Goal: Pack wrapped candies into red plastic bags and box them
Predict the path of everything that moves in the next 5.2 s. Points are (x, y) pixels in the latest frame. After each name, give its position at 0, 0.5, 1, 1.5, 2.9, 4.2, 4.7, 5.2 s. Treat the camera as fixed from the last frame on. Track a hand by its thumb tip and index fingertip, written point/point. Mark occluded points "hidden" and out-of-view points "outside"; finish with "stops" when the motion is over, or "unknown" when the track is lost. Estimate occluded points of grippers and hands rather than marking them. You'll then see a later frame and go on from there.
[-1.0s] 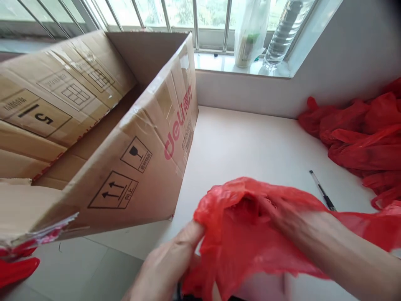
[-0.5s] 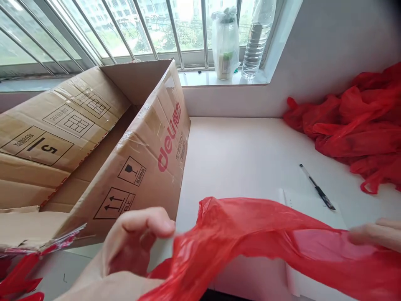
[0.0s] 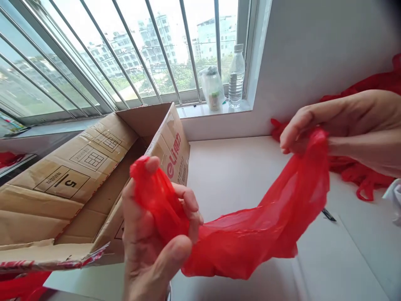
red plastic bag: (241, 242) (238, 231) (227, 227) (239, 236) hidden (110, 208) stops
left hand: (201, 228)/(163, 163) (229, 197)/(237, 208) (232, 214)/(226, 212) (219, 219)/(229, 230) (189, 284)/(194, 274) unknown

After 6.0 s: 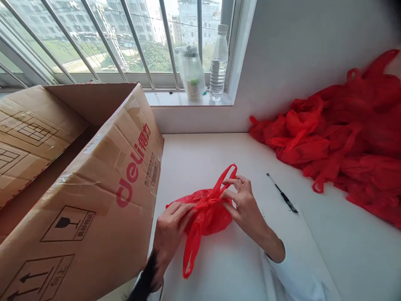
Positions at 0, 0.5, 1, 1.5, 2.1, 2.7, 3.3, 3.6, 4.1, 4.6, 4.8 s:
black gel pen: (282, 193) (269, 183) (304, 183) (292, 218) (280, 188) (286, 199) (286, 197) (285, 197) (291, 197) (280, 210) (284, 219)
left hand: (194, 211)/(197, 208) (192, 220)/(190, 214) outside/(289, 266) (280, 241)/(273, 231) (276, 241)/(266, 239) unknown
right hand: (224, 199)/(220, 204) (264, 191)/(261, 188) (294, 185)/(296, 189) (277, 229)/(280, 230) (263, 195)/(265, 195) (264, 199)/(269, 205) (265, 198)/(269, 204) (264, 199)/(268, 205) (281, 202)/(274, 204) (269, 214)/(250, 211) (269, 221)/(249, 224)

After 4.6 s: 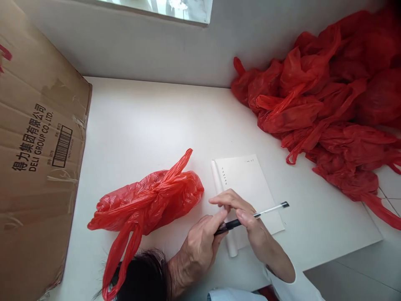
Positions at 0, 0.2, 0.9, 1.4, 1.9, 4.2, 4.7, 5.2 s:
red plastic bag: (150, 203) (150, 203) (166, 206) (166, 210) (173, 205) (175, 192) (174, 196) (170, 195)
black gel pen: (252, 217) (256, 230) (272, 167) (264, 162) stops
left hand: (224, 233)/(228, 214) (225, 246)/(231, 234) (95, 270)/(116, 237) (132, 235)/(148, 229) outside (82, 249)/(102, 194) (66, 258)/(99, 203) (59, 258)/(93, 211)
right hand: (236, 210)/(212, 206) (234, 223)/(207, 228) (271, 172)/(277, 167) (155, 219)/(158, 219) (207, 217)/(207, 185) (176, 192)/(166, 195) (189, 205)/(185, 225) (177, 221)/(180, 233)

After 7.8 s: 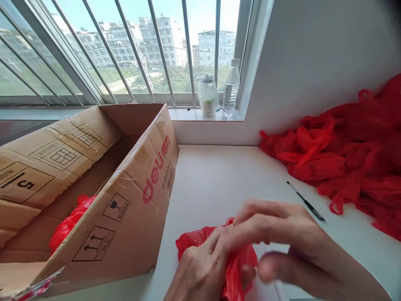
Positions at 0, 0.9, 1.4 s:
red plastic bag: (216, 249) (205, 240) (209, 253)
left hand: (250, 259)/(252, 236) (211, 255)/(216, 272) (196, 245)/(206, 254)
right hand: (243, 267)/(215, 256) (221, 219)/(204, 218) (217, 225)/(207, 230)

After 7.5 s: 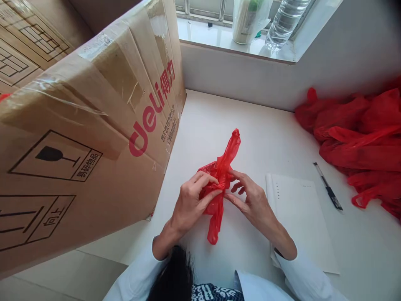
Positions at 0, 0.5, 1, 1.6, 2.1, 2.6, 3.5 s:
red plastic bag: (217, 180) (223, 193) (231, 193) (233, 194) (201, 193) (214, 208) (211, 202)
left hand: (219, 188)/(220, 188) (196, 187)/(199, 184) (220, 193)/(228, 197) (217, 195)/(208, 177) (126, 193)/(164, 194) (264, 296)/(287, 293) (181, 216)/(191, 202)
right hand: (227, 193)/(226, 179) (255, 195)/(256, 195) (240, 187)/(234, 193) (256, 229)/(258, 189) (266, 202)/(255, 216) (237, 218)/(224, 189) (228, 199)/(215, 191)

